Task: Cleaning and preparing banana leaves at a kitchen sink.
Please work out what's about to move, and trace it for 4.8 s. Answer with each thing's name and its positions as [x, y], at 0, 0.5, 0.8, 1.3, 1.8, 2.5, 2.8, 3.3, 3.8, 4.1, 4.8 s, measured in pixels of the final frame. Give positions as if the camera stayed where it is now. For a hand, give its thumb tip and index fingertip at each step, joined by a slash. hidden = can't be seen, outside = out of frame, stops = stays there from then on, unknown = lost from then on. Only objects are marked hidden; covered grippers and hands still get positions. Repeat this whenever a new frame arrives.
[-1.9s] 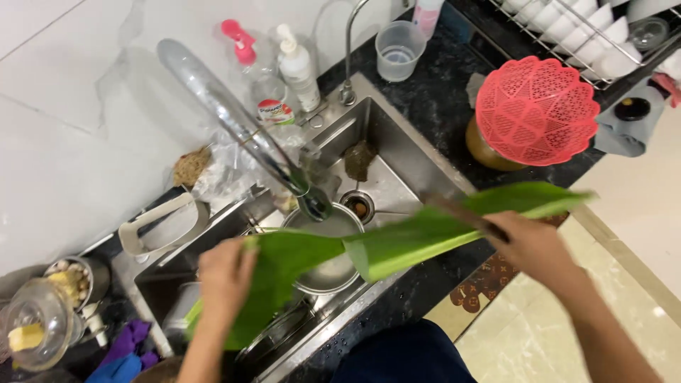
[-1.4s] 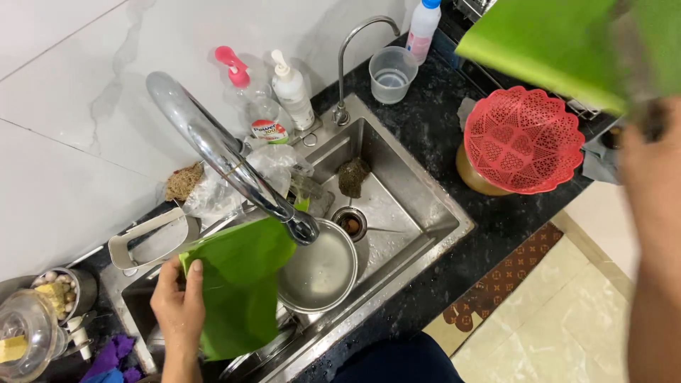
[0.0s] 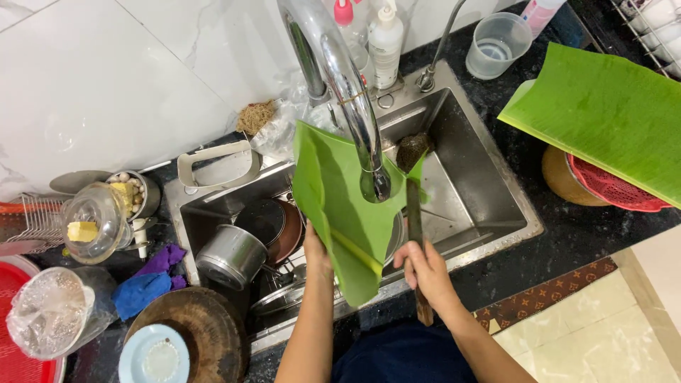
kitchen knife with wooden handle: [416, 239] [434, 220] [480, 214] [424, 254] [431, 255] [383, 279] [382, 278] [371, 270] [374, 259] [373, 252] [372, 242]
short banana leaf piece: [343, 213] [349, 225] [335, 225] [349, 231] [380, 241] [346, 231] [345, 232] [344, 230] [346, 223] [342, 220] [332, 214]
small green leaf scrap: hidden [423, 220] [480, 193] [446, 212] stops
left hand: [311, 217]/[329, 210] [311, 222]/[329, 214] [300, 223]/[315, 215] [266, 226]/[278, 222] [314, 239]/[321, 243] [368, 237]/[375, 229] [363, 238]/[370, 232] [355, 246]/[367, 244] [353, 256]/[362, 258] [345, 256]/[358, 254] [340, 264]/[348, 269]
right hand: [405, 247]/[397, 241] [438, 218]/[423, 210] [461, 211]/[476, 197] [401, 265]/[407, 274] [407, 263]/[414, 275] [401, 296]/[398, 266] [398, 297]/[395, 267] [388, 290]/[385, 260] [384, 275]/[383, 248] [378, 264]/[377, 240] [373, 253]/[375, 230]

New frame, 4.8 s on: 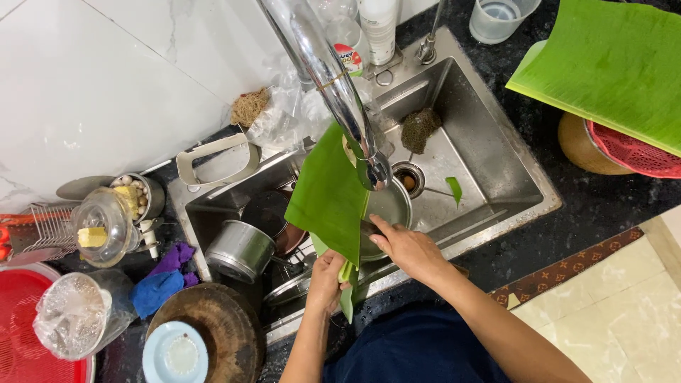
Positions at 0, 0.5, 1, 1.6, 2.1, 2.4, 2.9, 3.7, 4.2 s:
kitchen knife with wooden handle: [372, 228] [365, 227] [363, 225] [396, 216] [412, 251] [367, 281] [366, 272] [356, 261] [347, 228]
short banana leaf piece: [330, 202] [314, 211] [307, 223] [337, 227] [343, 217] [354, 218] [352, 216] [356, 218] [364, 225]
left hand: [342, 253]/[350, 256] [333, 264]/[339, 273] [327, 279]/[331, 284] [306, 287]/[320, 279] [316, 233]/[320, 223] [336, 217]/[345, 203] [332, 217]/[343, 201] [332, 219]/[345, 208] [340, 226]/[352, 215]
right hand: [373, 239]/[374, 215] [365, 233]/[366, 213] [362, 229]/[363, 211] [402, 219]/[413, 227] [429, 276]/[421, 255] [383, 302]/[372, 271] [380, 292]/[377, 257] [368, 281]/[371, 254] [378, 271]/[379, 254]

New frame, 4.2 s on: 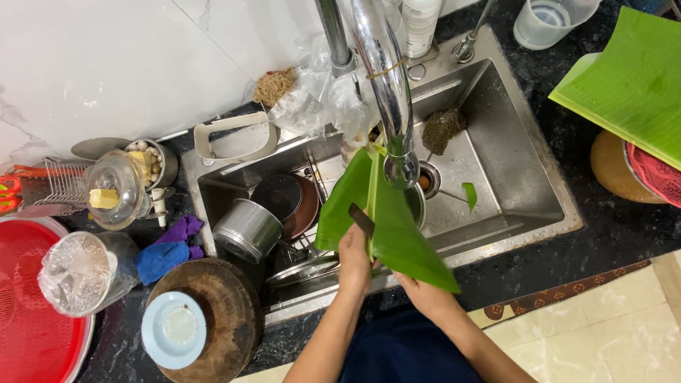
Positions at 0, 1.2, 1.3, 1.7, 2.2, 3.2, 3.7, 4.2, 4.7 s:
kitchen knife with wooden handle: [364, 222] [363, 212] [370, 201] [366, 206] [376, 185] [446, 216] [430, 216] [443, 202] [406, 216]
short banana leaf piece: [383, 221] [391, 231] [396, 235] [405, 240] [415, 254] [363, 214] [353, 210] stops
pale green leaf midrib strip: hidden hidden hidden hidden hidden [359, 205] [434, 221] [423, 214] [424, 205]
left hand: [358, 219]/[371, 209] [361, 232]/[372, 221] [364, 234]/[375, 223] [377, 238]/[379, 223] [373, 259]/[378, 240] [342, 232]/[337, 223] [408, 248]/[404, 239] [405, 236]/[408, 244] [409, 235]/[401, 236]
right hand: [391, 269]/[393, 253] [411, 256]/[408, 246] [413, 254]/[408, 245] [424, 257]/[412, 250] [430, 230]/[427, 224] [455, 232]/[454, 209] [432, 232]/[435, 215] [444, 220]/[436, 203] [412, 231]/[418, 204]

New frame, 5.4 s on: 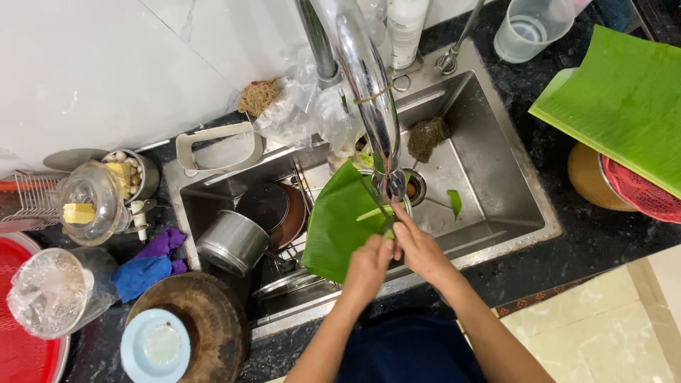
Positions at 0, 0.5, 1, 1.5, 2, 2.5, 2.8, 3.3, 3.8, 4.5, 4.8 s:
kitchen knife with wooden handle: [389, 216] [460, 258] [460, 238] [427, 223] [386, 204] [386, 204] [386, 204] [386, 204] [386, 204] [395, 201] [398, 201]
pale green leaf midrib strip: [383, 218] [397, 206] [396, 187] [376, 217] [357, 203] [383, 149] [364, 152] [365, 159] [366, 166] stops
left hand: [387, 242]/[384, 251] [388, 221]/[383, 214] [394, 205]/[381, 192] [388, 226]/[385, 222] [352, 193]/[361, 188] [357, 162]/[366, 165] [354, 163]/[350, 170] [357, 178]/[356, 180] [348, 178]/[347, 182] [330, 182]/[338, 178] [345, 203]/[346, 199]
right hand: [400, 223]/[397, 202] [463, 258]/[454, 241] [427, 247]/[423, 235] [396, 211]/[390, 199] [371, 211]/[368, 191] [385, 156]/[387, 142] [364, 155]/[367, 142] [368, 161]/[371, 159] [457, 218]/[451, 212] [361, 170]/[364, 169] [411, 207]/[406, 202]

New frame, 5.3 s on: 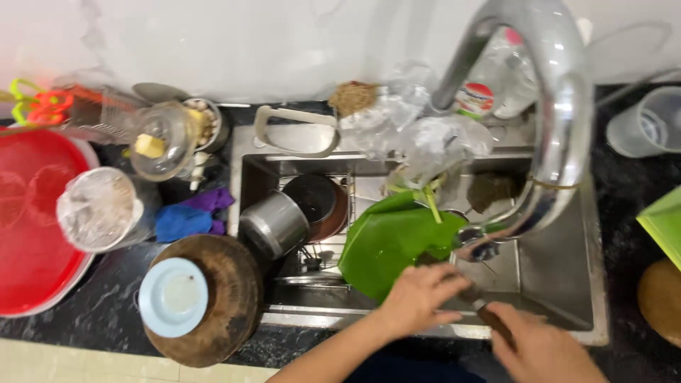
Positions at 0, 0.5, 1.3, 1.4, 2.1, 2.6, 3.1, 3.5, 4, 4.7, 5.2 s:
kitchen knife with wooden handle: [477, 302] [203, 179] hidden hidden hidden hidden hidden hidden hidden hidden hidden
left hand: [451, 312]/[457, 279] [231, 183]/[234, 181] [269, 209]/[283, 189] [344, 245]/[356, 230] [243, 251]/[246, 232] outside outside outside outside outside outside
right hand: [495, 336]/[487, 302] [415, 314]/[410, 279] [458, 330]/[443, 317] [443, 304]/[432, 291] [282, 222]/[281, 200] outside outside outside outside outside outside

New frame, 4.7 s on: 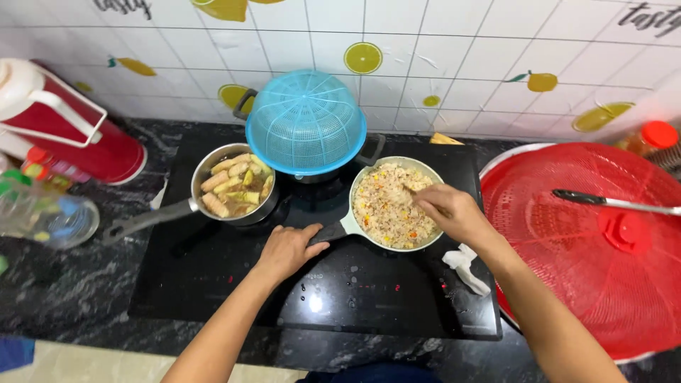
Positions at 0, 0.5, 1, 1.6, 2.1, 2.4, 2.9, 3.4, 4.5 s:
pair of wooden chopsticks: [421, 197] [405, 202] [438, 207] [460, 218] [416, 216] [429, 213] [415, 232] [460, 206] [406, 246]
right hand: [421, 205]/[418, 199] [406, 206]/[404, 200] [435, 203]/[431, 200] [466, 208]/[455, 209] [424, 212]/[419, 212] [431, 211]/[427, 209] [421, 230]/[414, 225] [467, 207]/[460, 205] [416, 281]/[414, 251]

